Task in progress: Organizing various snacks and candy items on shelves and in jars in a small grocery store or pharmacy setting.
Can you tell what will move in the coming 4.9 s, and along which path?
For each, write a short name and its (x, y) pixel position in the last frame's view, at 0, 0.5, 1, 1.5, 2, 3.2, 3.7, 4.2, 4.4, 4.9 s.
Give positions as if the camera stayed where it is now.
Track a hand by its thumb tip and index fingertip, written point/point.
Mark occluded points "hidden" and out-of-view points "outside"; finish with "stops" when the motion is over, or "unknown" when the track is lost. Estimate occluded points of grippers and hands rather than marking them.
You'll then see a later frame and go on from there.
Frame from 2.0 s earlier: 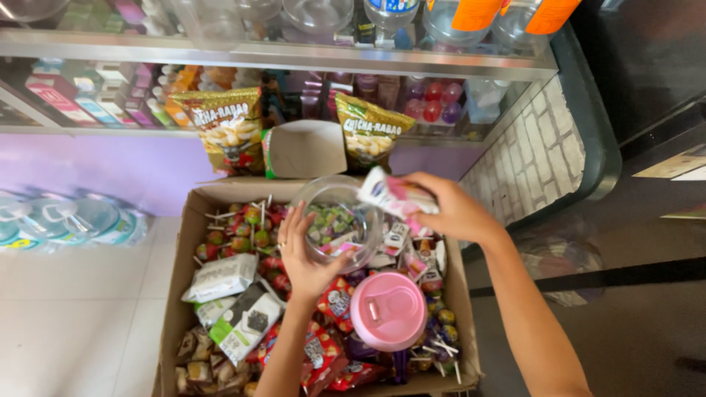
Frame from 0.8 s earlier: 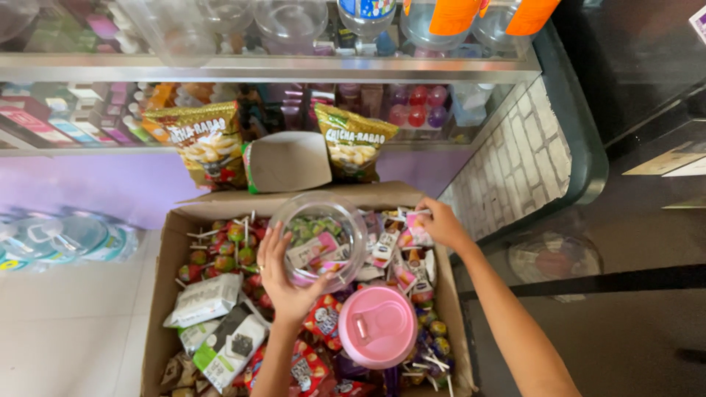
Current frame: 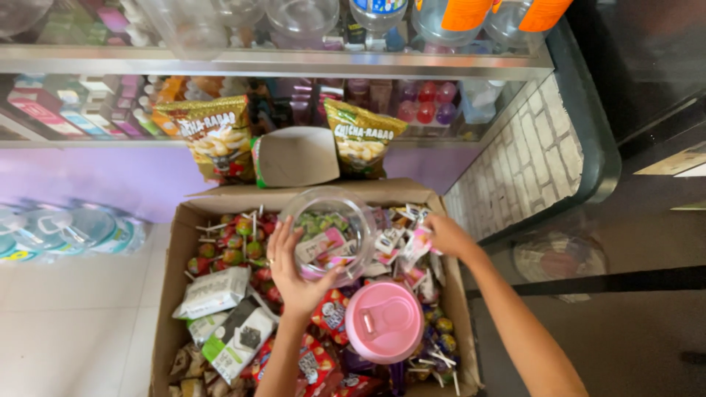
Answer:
pink and white candy packets: (416, 245) (350, 223) (326, 248) (327, 245) (328, 247) (329, 245) (332, 244) (329, 244) (328, 247) hidden
pink and white candy packets: hidden hidden (410, 269) (410, 269) (402, 254) (391, 253) (397, 249) (401, 258) (420, 246) (341, 235)
right hand: (426, 238)/(427, 229) (376, 211)/(380, 203) (423, 219)/(422, 198) (421, 238)/(424, 231) (405, 266)/(401, 240) (403, 262)/(399, 250) (410, 257)/(411, 249) (402, 271)/(401, 252) (431, 254)/(429, 243) (353, 244)/(347, 211)

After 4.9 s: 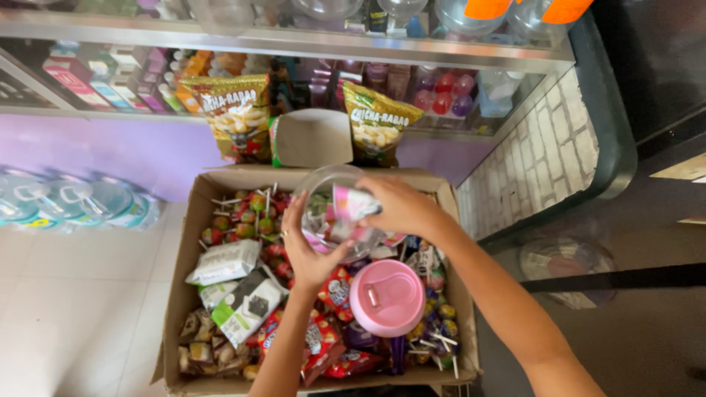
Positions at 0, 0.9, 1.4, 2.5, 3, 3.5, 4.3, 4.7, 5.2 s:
pink and white candy packets: (353, 206) (334, 219) (334, 225) hidden hidden hidden hidden hidden hidden
pink and white candy packets: hidden (396, 222) (448, 214) (335, 203) (336, 201) (338, 201) hidden hidden hidden
long pink and white candy packet: hidden hidden hidden hidden hidden (411, 170) (349, 212) stops
white and brown candy packets: hidden hidden hidden hidden hidden hidden hidden (420, 224) (414, 178)
right hand: (362, 223)/(359, 190) (396, 234)/(410, 219) (466, 217)/(462, 207) (375, 223)/(383, 213) (393, 225)/(395, 211) (431, 186)/(439, 174) (420, 235)/(414, 222) (427, 221)/(423, 200) (433, 177)/(436, 169)

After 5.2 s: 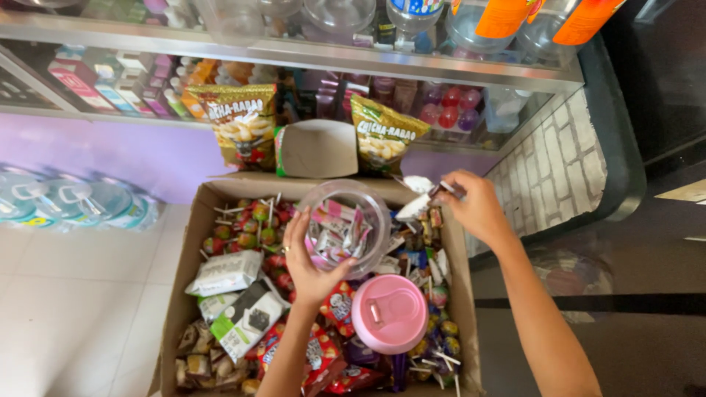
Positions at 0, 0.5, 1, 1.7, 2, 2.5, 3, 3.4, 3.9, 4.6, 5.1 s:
white and brown candy packets: (420, 196) (354, 233) (349, 233) (351, 230) (352, 228) hidden hidden hidden hidden hidden hidden
white and brown candy packets: hidden hidden hidden hidden (403, 208) (379, 211) (352, 231) (349, 226) (352, 225) hidden hidden
white and brown candy packets: hidden hidden hidden hidden hidden hidden hidden hidden (398, 226) (357, 212) (350, 223)
right hand: (440, 196)/(443, 188) (381, 222)/(382, 206) (402, 252)/(396, 233) (384, 210)/(384, 206) (411, 195)/(415, 191) (387, 193)/(390, 187) (401, 207)/(402, 210) (387, 230)/(383, 215) (410, 225)/(415, 220) (379, 201)/(382, 196) (397, 279)/(388, 256)

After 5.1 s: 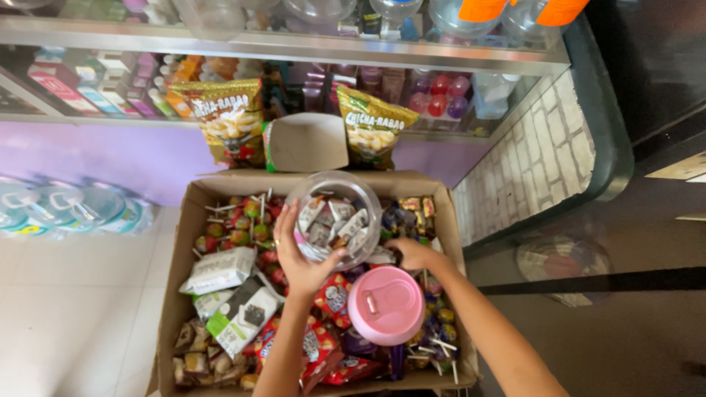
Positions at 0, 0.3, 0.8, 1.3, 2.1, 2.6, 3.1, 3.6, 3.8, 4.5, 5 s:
pink jar lid: (386, 304) (386, 304) (386, 304) (386, 304) (386, 304) (386, 304) (386, 304) (386, 304) (386, 304) (411, 299) (404, 328)
white and brown candy packets: (382, 256) (383, 255) (384, 255) (413, 214) (349, 233) (362, 233) (361, 234) (367, 229) hidden hidden hidden
white and brown candy packets: hidden hidden hidden hidden (417, 266) (417, 266) (409, 259) (423, 196) (381, 201) (329, 215) (326, 211)
right hand: (391, 272)/(382, 249) (390, 271)/(375, 249) (383, 254)/(381, 255) (434, 233)/(431, 228) (397, 190)/(394, 180) (423, 252)/(420, 227) (407, 262)/(400, 253) (416, 215)/(420, 192) (382, 224)/(381, 183) (403, 269)/(398, 261) (394, 243)/(393, 231)

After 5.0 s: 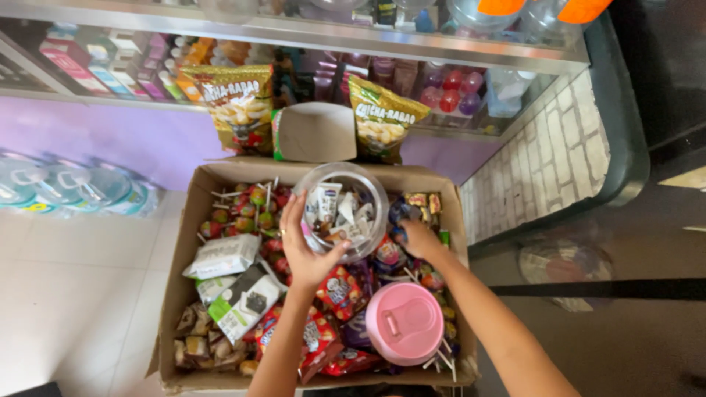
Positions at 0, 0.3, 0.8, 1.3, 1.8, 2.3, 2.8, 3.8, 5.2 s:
blue candy packets: hidden hidden hidden hidden hidden (429, 192) (372, 214) (339, 210) (340, 216)
right hand: (396, 239)/(396, 227) (409, 228)/(410, 207) (370, 240)/(369, 226) (367, 243)/(362, 228) (372, 241)/(368, 224) (422, 187)/(425, 177) (365, 180)/(367, 162) (410, 214)/(414, 211) (355, 160)/(354, 159)

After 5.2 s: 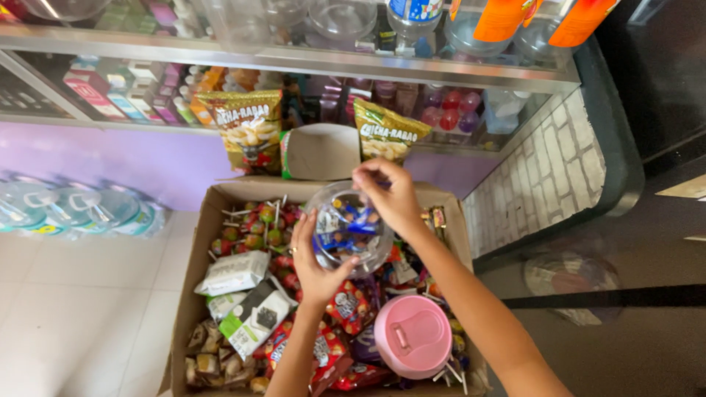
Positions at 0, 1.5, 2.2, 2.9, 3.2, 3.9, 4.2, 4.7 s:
green and white candy packet: hidden (402, 243) (367, 213) (348, 238) (348, 239) (347, 245) hidden hidden
green and white candy packet: hidden hidden hidden hidden hidden (369, 222) (340, 243) (343, 238)
left hand: (361, 257)/(313, 217) (361, 257)/(315, 218) (358, 260)/(312, 221) (357, 259)/(311, 219) (357, 260)/(310, 219) (357, 260)/(312, 219) (354, 260)/(308, 220) (358, 252)/(328, 220)
right hand: (358, 177)/(357, 176) (401, 260)/(408, 234) (378, 226)/(368, 186) (391, 227)/(389, 223) (378, 241)/(381, 227) (384, 216)/(382, 209) (388, 257)/(386, 229) (396, 375)/(391, 298)

